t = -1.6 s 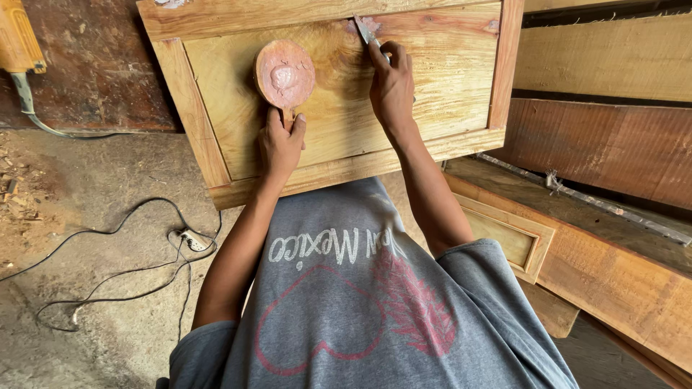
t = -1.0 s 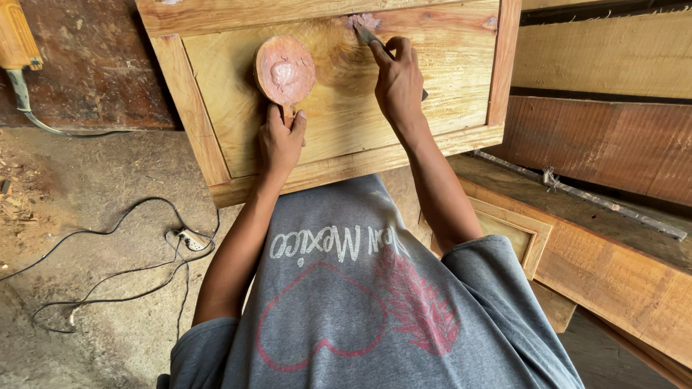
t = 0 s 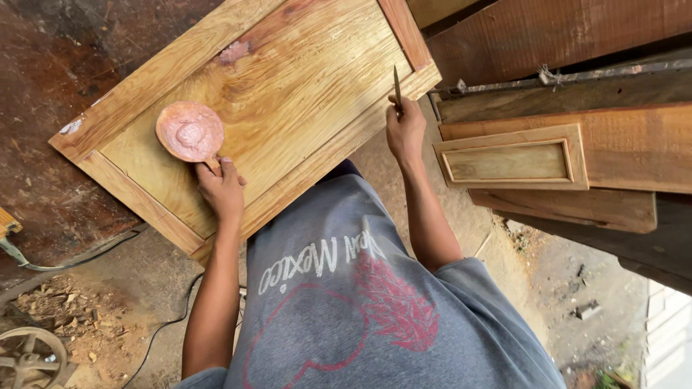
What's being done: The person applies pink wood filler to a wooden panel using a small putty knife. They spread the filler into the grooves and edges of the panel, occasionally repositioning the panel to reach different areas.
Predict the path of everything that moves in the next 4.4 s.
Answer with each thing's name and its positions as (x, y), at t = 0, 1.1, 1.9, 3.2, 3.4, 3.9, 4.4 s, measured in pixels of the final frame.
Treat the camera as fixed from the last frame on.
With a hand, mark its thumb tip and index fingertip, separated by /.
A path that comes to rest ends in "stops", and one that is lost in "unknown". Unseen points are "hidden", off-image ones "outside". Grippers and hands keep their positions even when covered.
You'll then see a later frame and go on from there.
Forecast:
large framed wooden panel: (257, 113) (257, 113) (256, 92) (263, 105) (270, 108) (277, 95) (270, 93)
round wooden paddle with pink filler: (190, 133) (227, 194) (253, 139) (173, 128) (143, 161) (82, 261) (125, 210)
small putty knife: (398, 93) hidden outside (387, 68) (393, 80) (414, 72) (387, 122)
left hand: (227, 157)/(223, 157) (270, 199)/(264, 201) (285, 165)/(279, 167) (210, 159)/(204, 153) (189, 183)/(183, 180) (135, 255)/(131, 255) (169, 223)/(174, 225)
right hand: (392, 104)/(393, 95) outside outside (416, 109)/(421, 104) (391, 87)/(399, 83) (407, 86)/(414, 76) (386, 128)/(385, 118)

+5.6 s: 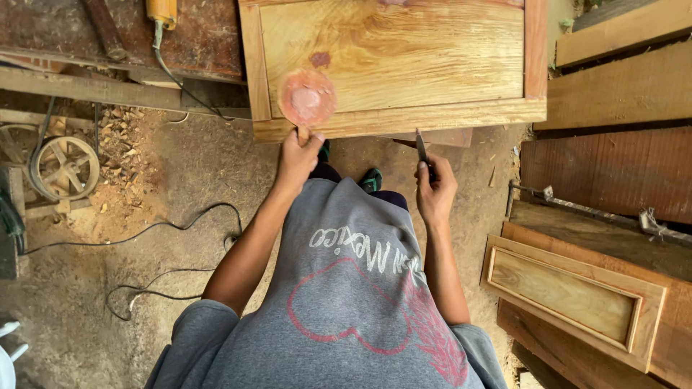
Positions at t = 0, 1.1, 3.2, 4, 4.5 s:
round wooden paddle with pink filler: (307, 99) (207, 35) (199, 26) (191, 30) (188, 34)
small putty knife: (424, 157) (297, 31) hidden (279, 31) (334, 10)
left hand: (321, 134)/(310, 142) (229, 68)/(222, 65) (223, 50)/(213, 48) (216, 58)/(206, 55) (206, 59)/(204, 67)
right hand: (423, 164)/(423, 155) (299, 29)/(300, 35) unknown

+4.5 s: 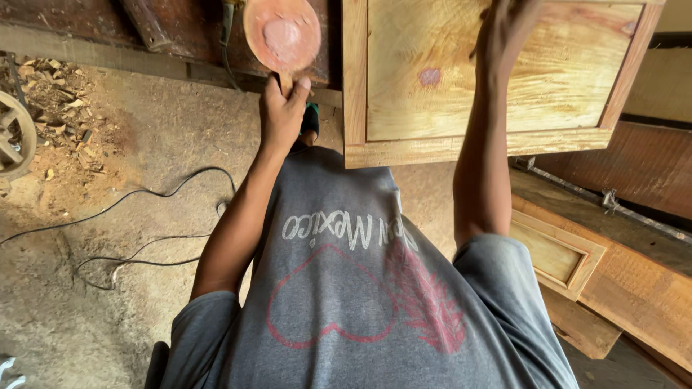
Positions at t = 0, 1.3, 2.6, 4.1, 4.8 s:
round wooden paddle with pink filler: (282, 36) (328, 39) (310, 53) stops
small putty knife: (481, 38) (402, 60) (395, 41) (382, 55) (381, 56)
left hand: (308, 75)/(299, 81) (345, 84)/(331, 85) (331, 92)/(316, 90) stops
right hand: outside (404, 75)/(400, 62) (404, 49)/(395, 47) (393, 79)/(382, 57) (393, 77)/(383, 58)

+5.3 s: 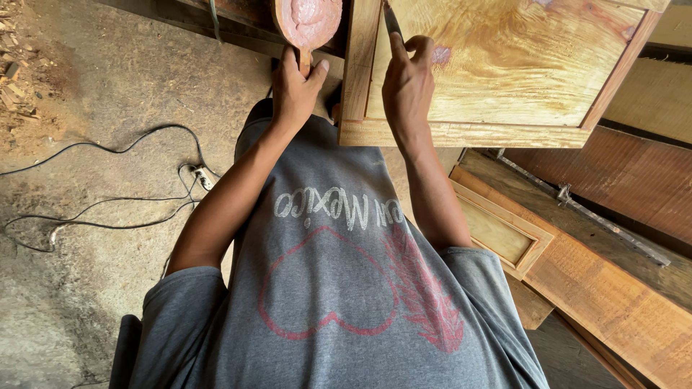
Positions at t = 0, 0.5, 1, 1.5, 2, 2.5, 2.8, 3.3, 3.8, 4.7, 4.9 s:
round wooden paddle with pink filler: (308, 17) (303, 18) (304, 18) (300, 17) (299, 18) (301, 18) (298, 13) (351, 30) (354, 48) (351, 10) (353, 3)
small putty knife: (395, 30) (403, 28) (399, 30) (401, 34) (392, 25) (398, 29) (400, 29) (435, 98) (433, 118) (610, 132) (601, 124)
left hand: (325, 62)/(309, 57) (322, 62)/(305, 57) (323, 62)/(306, 57) (320, 63)/(304, 59) (320, 63)/(304, 58) (321, 63)/(305, 60) (318, 60)/(304, 60) (348, 79)/(328, 84) (347, 92)/(334, 86) (356, 64)/(350, 53) (359, 58)/(354, 46)
right hand: (404, 50)/(394, 30) (416, 50)/(407, 30) (411, 54)/(402, 34) (413, 55)/(403, 36) (403, 47)/(393, 29) (410, 53)/(400, 31) (412, 50)/(404, 31) (433, 109)/(439, 95) (431, 129)/(438, 115) (601, 128)/(591, 137) (593, 124)/(584, 134)

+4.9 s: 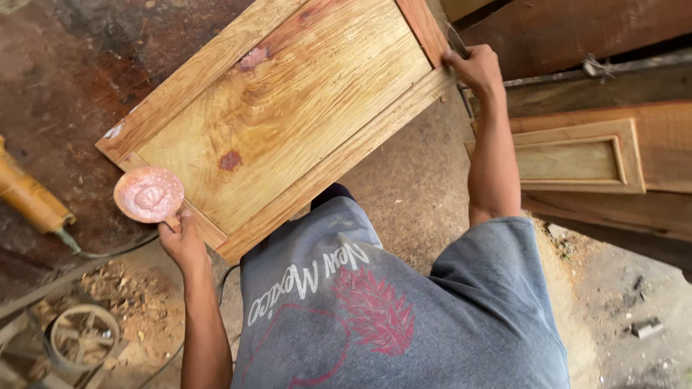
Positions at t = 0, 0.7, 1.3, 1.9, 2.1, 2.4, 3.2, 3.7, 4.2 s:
large framed wooden panel: (279, 108) (329, 93) (270, 143) (257, 147) stops
round wooden paddle with pink filler: (149, 196) (155, 16) (184, 185) (249, 271) (332, 248) (429, 219) (464, 76) (320, 165) (235, 90)
small putty knife: (460, 45) (512, 176) (391, 258) (392, 261) (447, 256) (494, 258) (499, 120) (391, 55) outside
left hand: (189, 212)/(181, 208) (169, 65)/(150, 54) (221, 216)/(213, 205) (276, 289)/(278, 290) (346, 271)/(342, 273) (433, 251)/(424, 254) (471, 126)/(454, 116) (352, 165)/(343, 168) (274, 89)/(270, 100)
right hand: (447, 56)/(458, 65) (491, 174)/(491, 183) (372, 259)/(371, 259) (385, 269)/(389, 258) (450, 263)/(449, 254) (497, 264)/(500, 257) (513, 125)/(504, 117) (404, 57)/(394, 50) outside

